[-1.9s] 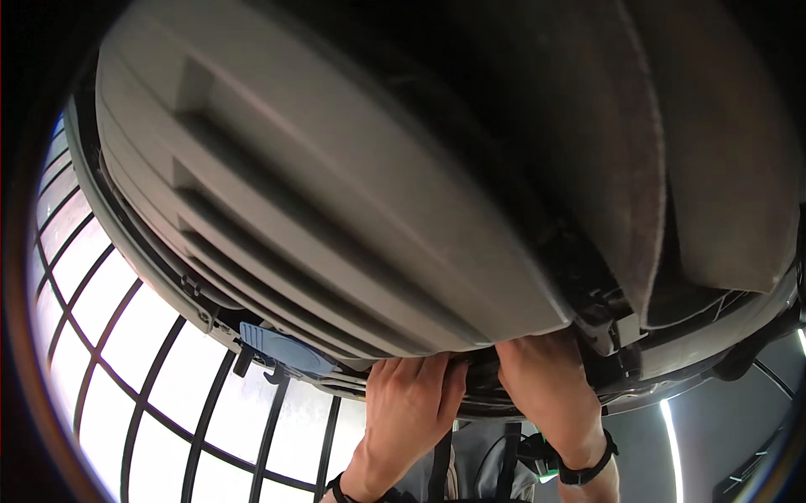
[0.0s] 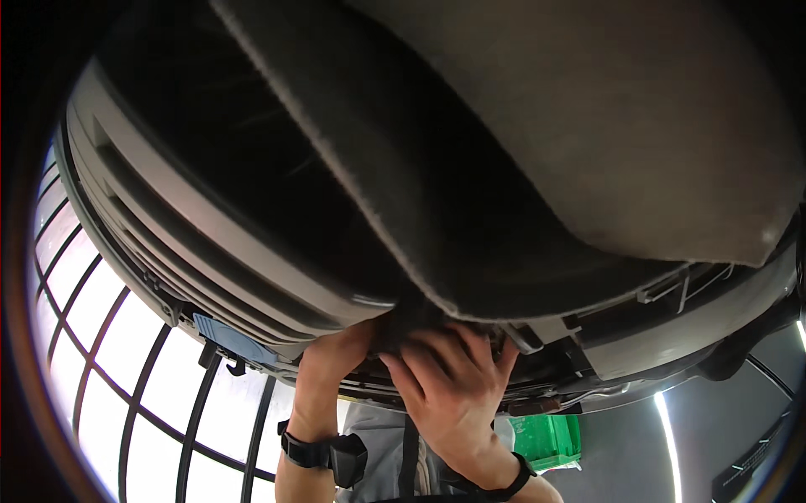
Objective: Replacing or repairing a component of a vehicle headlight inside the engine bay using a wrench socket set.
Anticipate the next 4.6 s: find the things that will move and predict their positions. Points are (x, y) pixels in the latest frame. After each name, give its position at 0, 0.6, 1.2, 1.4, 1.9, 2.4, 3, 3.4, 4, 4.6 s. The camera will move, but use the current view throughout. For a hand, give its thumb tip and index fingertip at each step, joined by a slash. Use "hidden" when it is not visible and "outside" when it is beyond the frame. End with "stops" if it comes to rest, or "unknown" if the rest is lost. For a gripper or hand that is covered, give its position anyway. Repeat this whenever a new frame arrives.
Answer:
left hand: (368, 313)/(372, 294) (364, 317)/(369, 303) (361, 321)/(368, 297) (367, 316)/(370, 295) (360, 319)/(366, 294) (376, 307)/(377, 295) (366, 307)/(370, 284) (358, 310)/(361, 285) (365, 287)/(356, 274) (371, 281)/(375, 256)
right hand: (394, 360)/(412, 356) (391, 362)/(408, 364) (395, 361)/(410, 360) (398, 362)/(414, 360) (402, 360)/(418, 360) (457, 329)/(468, 326) (467, 321)/(472, 322) (385, 355)/(399, 351) (378, 359)/(394, 337) (415, 342)/(411, 325)

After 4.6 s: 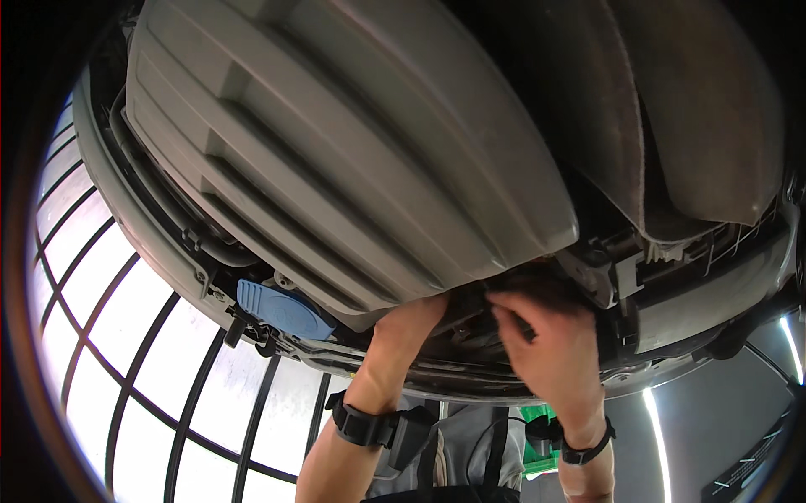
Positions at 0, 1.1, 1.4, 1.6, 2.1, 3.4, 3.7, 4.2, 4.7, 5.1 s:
small silver socket wrench handle: hidden (470, 439) (455, 430) (436, 441) (403, 422) (401, 317) (348, 328) hidden hidden hidden
small silver socket: hidden (428, 362) (436, 425) (427, 435) (477, 298) hidden hidden hidden hidden hidden
left hand: (423, 267)/(431, 243) (426, 375)/(420, 344) (434, 437)/(439, 403) (428, 444)/(434, 424) (402, 427)/(408, 421) (403, 351)/(414, 339) (420, 289)/(425, 261) (441, 236)/(427, 211) (462, 228)/(425, 202) (453, 219)/(424, 198)
right hand: (493, 313)/(492, 296) (467, 437)/(474, 411) (449, 446)/(463, 418) (433, 463)/(441, 444) (471, 315)/(477, 298) (440, 270)/(465, 259) (451, 246)/(464, 213) (458, 233)/(474, 190) (462, 238)/(477, 204) (460, 235)/(472, 215)

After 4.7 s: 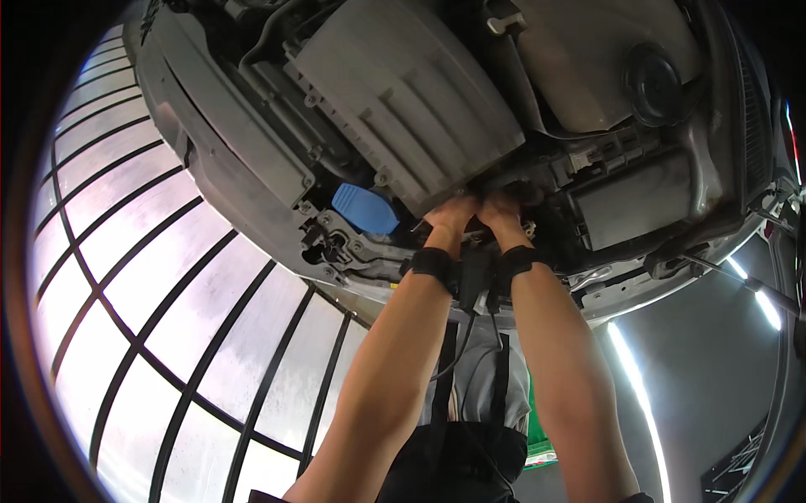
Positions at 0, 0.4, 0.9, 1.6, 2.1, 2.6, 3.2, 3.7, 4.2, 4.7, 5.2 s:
small silver socket wrench handle: hidden hidden (416, 224) (411, 221) (412, 217) hidden hidden hidden (519, 231) (577, 107) (608, 14)
left hand: (479, 187)/(452, 172) (473, 179)/(452, 168) (473, 183)/(451, 169) (467, 184)/(451, 172) (468, 182)/(454, 172) (461, 189)/(456, 187) (456, 195)/(460, 180) (458, 258)/(491, 230) (516, 226)/(556, 200) (693, 184)/(741, 184) (620, 27)/outside
right hand: (478, 202)/(489, 179) (477, 197)/(485, 185) (470, 193)/(478, 184) (475, 201)/(482, 198) (474, 185)/(483, 170) (482, 186)/(490, 178) (479, 179)/(490, 151) (485, 185)/(488, 185) (463, 186)/(474, 175) (458, 188)/(473, 170) (463, 197)/(473, 182)

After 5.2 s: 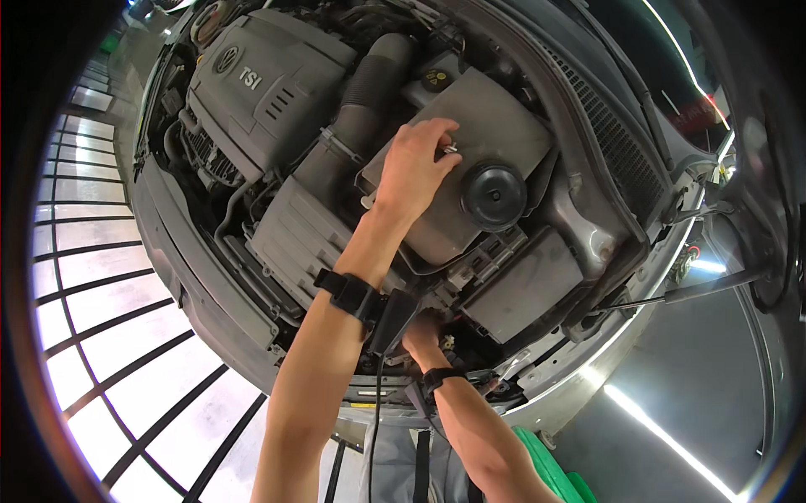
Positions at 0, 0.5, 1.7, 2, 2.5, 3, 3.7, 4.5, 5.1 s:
small silver socket wrench handle: (448, 150) (433, 177) stops
left hand: (456, 159)/(455, 126) (346, 349)/(353, 336) (387, 344)/(388, 339) (391, 343)/(388, 338) (398, 344)/(393, 332) (414, 321)/(411, 314) stops
right hand: (408, 326)/(414, 311) (401, 323)/(408, 320) (422, 314)/(425, 315) (420, 318)/(427, 312) (416, 315)/(417, 296) (422, 321)/(425, 318) (417, 313)/(420, 294) (420, 313)/(424, 295) (424, 310)/(429, 294)

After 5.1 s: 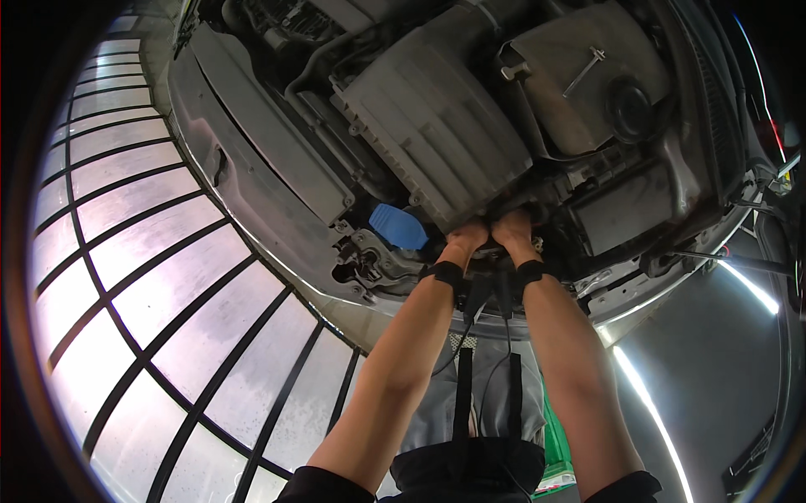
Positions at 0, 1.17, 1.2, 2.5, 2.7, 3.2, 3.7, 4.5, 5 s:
left hand: (483, 220)/(478, 211) (481, 217)/(475, 205) (482, 218)/(476, 205) (478, 219)/(473, 213) (482, 222)/(478, 214) (475, 218)/(471, 207) (475, 224)/(474, 214) (475, 220)/(466, 195) (474, 213)/(468, 199)
right hand: (493, 212)/(499, 198) (488, 213)/(496, 195) (489, 214)/(498, 196) (486, 220)/(493, 202) (491, 212)/(493, 196) (484, 215)/(489, 205) (487, 216)/(499, 186) (485, 211)/(490, 191) (485, 217)/(491, 212)

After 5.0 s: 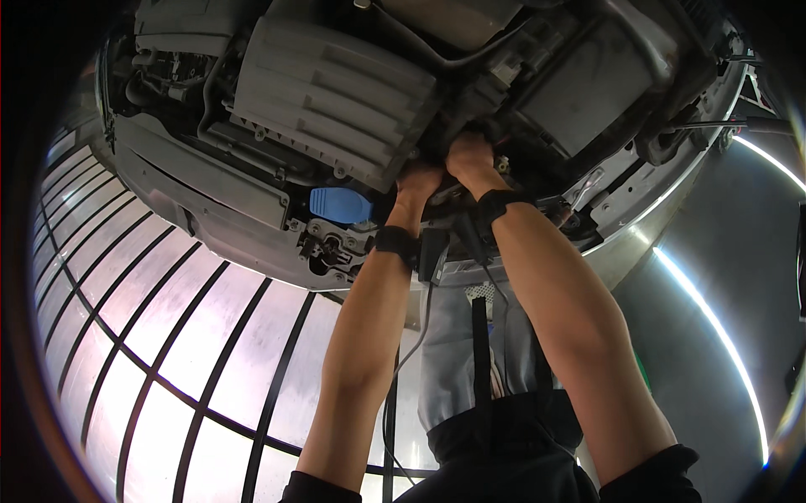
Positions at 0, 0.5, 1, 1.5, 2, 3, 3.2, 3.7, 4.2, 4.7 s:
small silver socket: hidden hidden hidden hidden hidden hidden hidden (493, 144) (674, 186) (646, 180)
right hand: (451, 153)/(458, 146) (447, 147)/(452, 130) (447, 149)/(452, 130) (450, 146)/(451, 134) (450, 149)/(455, 132) (450, 162)/(449, 160) (448, 165)/(449, 163) (489, 151)/(498, 154) (674, 184)/(664, 178) (649, 175)/(646, 176)

